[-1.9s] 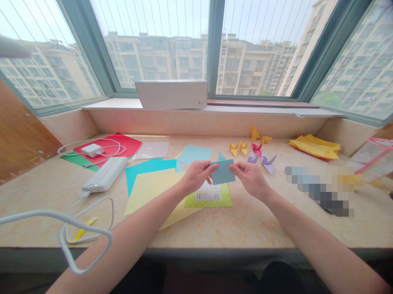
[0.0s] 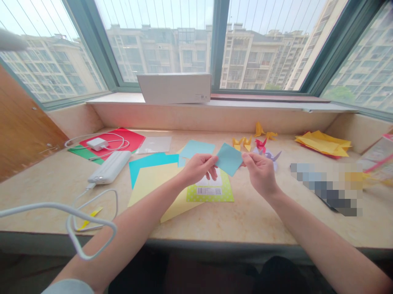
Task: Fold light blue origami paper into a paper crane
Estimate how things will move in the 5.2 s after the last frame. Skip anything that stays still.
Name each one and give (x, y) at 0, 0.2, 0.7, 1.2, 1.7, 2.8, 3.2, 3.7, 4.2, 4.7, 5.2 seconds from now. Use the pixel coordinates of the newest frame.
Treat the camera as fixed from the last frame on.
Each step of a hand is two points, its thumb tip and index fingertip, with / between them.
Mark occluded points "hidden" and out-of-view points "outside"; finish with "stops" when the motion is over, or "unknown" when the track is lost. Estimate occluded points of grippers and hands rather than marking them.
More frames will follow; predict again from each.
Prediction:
light blue origami paper: (229, 159) (229, 160) (228, 162) (230, 159) (226, 160) (212, 155) (212, 157) (215, 161) (215, 167) (216, 174) (216, 176)
left hand: (220, 157)/(216, 171) (220, 160)/(215, 173) (220, 160)/(213, 174) (221, 166)/(226, 161) (217, 167)/(221, 154) (204, 156)/(205, 163) (207, 153)/(210, 162) (213, 158)/(212, 160) (213, 159)/(212, 159) (216, 165)/(215, 168) (217, 163)/(218, 165)
right hand: (244, 154)/(238, 164) (241, 153)/(236, 163) (238, 156)/(233, 165) (241, 154)/(235, 163) (238, 155)/(235, 168) (226, 155)/(219, 156) (221, 158)/(219, 153) (221, 157)/(220, 158) (221, 159)/(220, 155) (225, 159)/(224, 157) (229, 161)/(228, 161)

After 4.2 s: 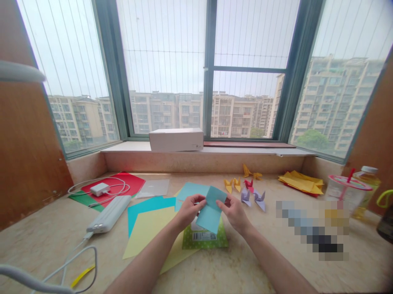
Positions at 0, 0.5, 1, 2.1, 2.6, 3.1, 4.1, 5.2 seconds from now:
light blue origami paper: (211, 209) (212, 216) (212, 218) (223, 216) (224, 214) (211, 199) (214, 192) (213, 199)
left hand: (209, 201)/(209, 202) (212, 207)/(211, 210) (212, 205)/(213, 207) (218, 209)/(219, 211) (219, 209)/(221, 213) (204, 192)/(207, 190) (211, 199)/(211, 192) (221, 213)/(222, 201)
right hand: (216, 201)/(215, 197) (219, 200)/(219, 199) (223, 202)/(222, 203) (221, 201)/(220, 192) (224, 200)/(221, 191) (223, 214)/(213, 207) (222, 209)/(215, 206) (224, 198)/(226, 192)

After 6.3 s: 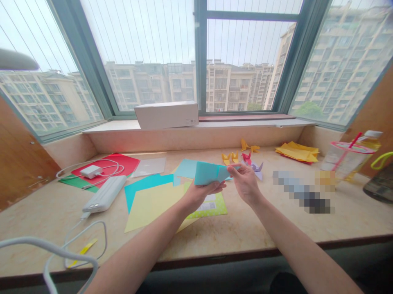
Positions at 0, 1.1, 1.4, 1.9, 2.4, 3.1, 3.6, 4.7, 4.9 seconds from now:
light blue origami paper: (210, 173) (203, 169) (203, 169) (204, 169) (203, 168) (210, 171) (225, 180) (217, 168) (215, 168)
left hand: (220, 183)/(221, 177) (215, 174)/(215, 172) (214, 174)/(215, 173) (215, 175)/(216, 175) (212, 174)/(212, 174) (217, 183)/(214, 192) (209, 174)/(216, 176) (215, 179)/(215, 175) (216, 180)/(215, 175)
right hand: (228, 168)/(228, 168) (228, 166)/(233, 160) (227, 167)/(229, 165) (228, 166)/(228, 167) (231, 165)/(227, 163) (221, 176)/(222, 179) (221, 177)/(218, 178) (222, 173)/(220, 173) (222, 172)/(224, 167)

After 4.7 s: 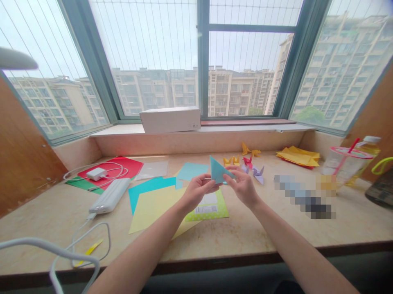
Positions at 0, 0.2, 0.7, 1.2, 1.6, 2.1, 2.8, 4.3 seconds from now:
light blue origami paper: (219, 171) (217, 172) (217, 173) (216, 172) (215, 171) (213, 170) (207, 166) (213, 179)
left hand: (217, 182)/(217, 179) (218, 183)/(217, 179) (221, 185)/(222, 182) (219, 182)/(219, 181) (219, 181)/(218, 181) (215, 179)/(215, 180) (210, 173)/(209, 178) (216, 178)/(216, 186)
right hand: (224, 176)/(222, 176) (224, 176)/(225, 170) (224, 176)/(227, 168) (225, 174)/(230, 163) (229, 172)/(230, 163) (231, 170)/(227, 168) (239, 165)/(233, 168) (215, 183)/(207, 197)

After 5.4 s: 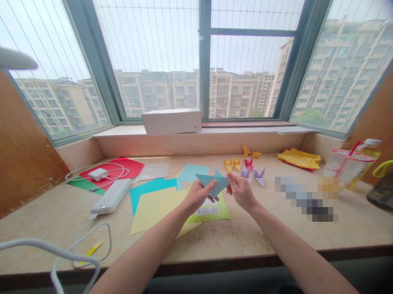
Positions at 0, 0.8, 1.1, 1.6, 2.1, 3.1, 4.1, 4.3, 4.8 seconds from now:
light blue origami paper: (214, 184) (217, 179) (215, 173) (218, 179) (213, 187) (217, 182) (213, 186) (213, 184) (217, 181)
left hand: (219, 182)/(221, 189) (221, 187)/(222, 197) (214, 176)/(216, 181) (212, 176)/(213, 186) (215, 180)/(213, 183) (222, 188)/(217, 180) (208, 183)/(213, 176) (210, 183)/(214, 174) (212, 176)/(210, 168)
right hand: (229, 174)/(229, 191) (225, 177)/(221, 180) (223, 178)/(217, 179) (223, 179)/(216, 174) (217, 188)/(213, 180) (221, 183)/(217, 176) (220, 185)/(213, 179) (222, 181)/(217, 180) (228, 180)/(222, 181)

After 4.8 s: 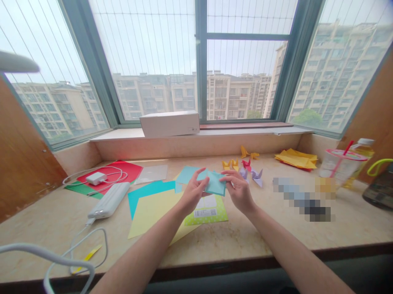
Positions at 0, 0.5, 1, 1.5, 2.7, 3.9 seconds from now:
light blue origami paper: (214, 183) (216, 187) (215, 186) (215, 187) (221, 201) (215, 192)
left hand: (209, 178)/(207, 170) (215, 183)/(213, 183) (215, 184)/(215, 183) (216, 184)/(216, 186) (223, 197)/(219, 208) (219, 190)/(216, 195)
right hand: (225, 181)/(219, 183) (222, 179)/(220, 173) (222, 178)/(220, 176) (222, 179)/(219, 180) (217, 185)/(217, 189) (219, 182)/(219, 187)

